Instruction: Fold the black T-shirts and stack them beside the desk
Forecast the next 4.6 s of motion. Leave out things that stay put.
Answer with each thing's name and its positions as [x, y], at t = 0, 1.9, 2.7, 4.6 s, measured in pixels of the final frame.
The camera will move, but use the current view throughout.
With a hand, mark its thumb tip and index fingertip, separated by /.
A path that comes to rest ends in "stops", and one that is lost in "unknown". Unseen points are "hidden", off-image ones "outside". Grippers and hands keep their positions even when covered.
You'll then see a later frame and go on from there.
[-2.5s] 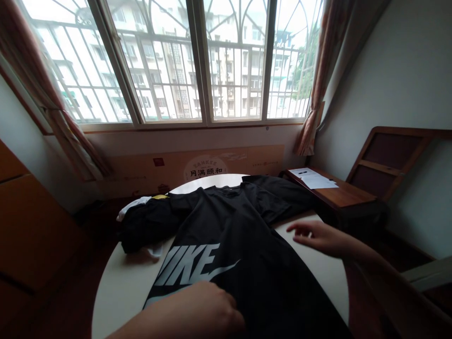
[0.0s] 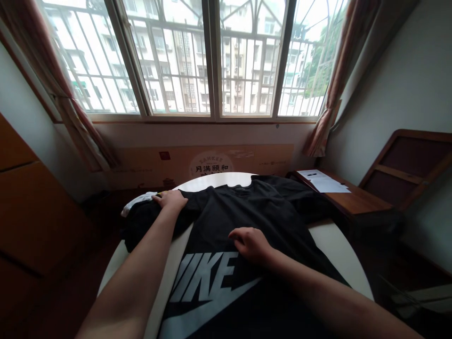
black Nike T-shirt: [244, 256] [251, 283] [256, 294] [271, 284]
left hand: [187, 198]/[180, 196] outside outside outside
right hand: [235, 241]/[228, 238] outside outside [390, 287]/[367, 271]

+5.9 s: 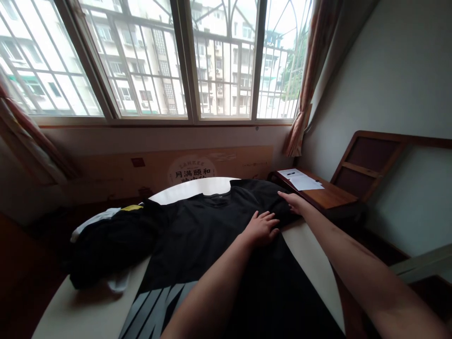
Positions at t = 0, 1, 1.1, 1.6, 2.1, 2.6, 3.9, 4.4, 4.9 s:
black Nike T-shirt: [230, 268] [235, 270] [236, 270] [235, 270] [236, 270] [239, 268] [234, 273] [231, 273] [229, 273]
left hand: [279, 232]/[281, 222] [237, 198]/[242, 194] [237, 198]/[238, 194] [241, 208]/[243, 199] [240, 205]/[241, 198] [256, 191]/[251, 193] [272, 236]/[266, 219] [270, 241]/[267, 234] [270, 245]/[267, 246]
right hand: [277, 192]/[278, 198] [255, 200]/[251, 194] [250, 206]/[247, 200] [269, 209]/[264, 202] [273, 219]/[269, 219] [273, 219]/[267, 218] [266, 202]/[257, 199] [243, 204]/[244, 195] [273, 178]/[269, 172]

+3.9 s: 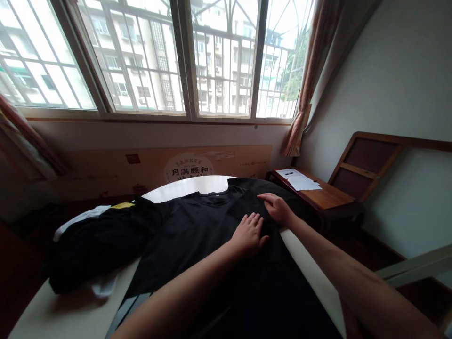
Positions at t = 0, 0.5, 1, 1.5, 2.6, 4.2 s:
black Nike T-shirt: [230, 275] [226, 274] [224, 275] [224, 279] [211, 280] [216, 276]
left hand: [270, 237]/[263, 218] [268, 241]/[264, 235] [268, 246]/[265, 247] [275, 260]/[264, 260] [143, 211]/[136, 208] [158, 234]/[160, 229]
right hand: [265, 201]/[255, 198] [241, 203]/[242, 194] [272, 177]/[268, 171] [292, 184]/[285, 178] [232, 224]/[230, 214] [188, 213]/[192, 201]

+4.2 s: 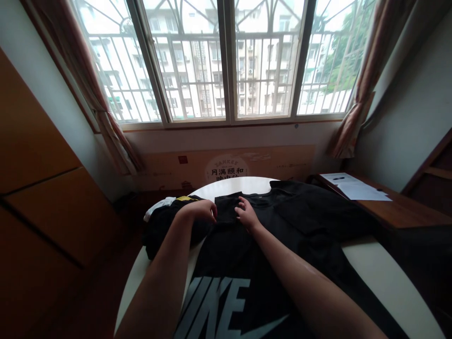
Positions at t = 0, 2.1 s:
right hand: [236, 208]/[238, 197] [219, 207]/[214, 200]

